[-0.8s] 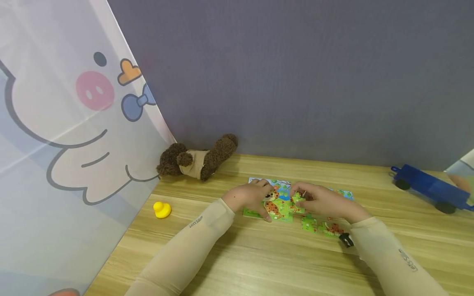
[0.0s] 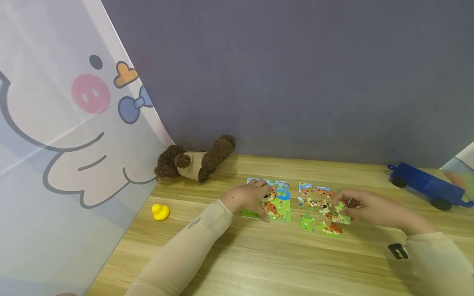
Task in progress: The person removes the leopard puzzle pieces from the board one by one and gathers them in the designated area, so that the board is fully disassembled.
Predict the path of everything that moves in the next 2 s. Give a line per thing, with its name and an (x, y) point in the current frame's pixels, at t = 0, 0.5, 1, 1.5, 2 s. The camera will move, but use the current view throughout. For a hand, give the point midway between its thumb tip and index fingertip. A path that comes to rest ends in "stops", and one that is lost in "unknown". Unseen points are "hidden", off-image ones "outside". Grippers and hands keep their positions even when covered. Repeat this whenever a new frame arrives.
green leopard puzzle piece: (340, 209) (354, 227) (351, 227) (354, 235) (354, 236)
right hand: (340, 212) (357, 230) (351, 228) (351, 226) (358, 238)

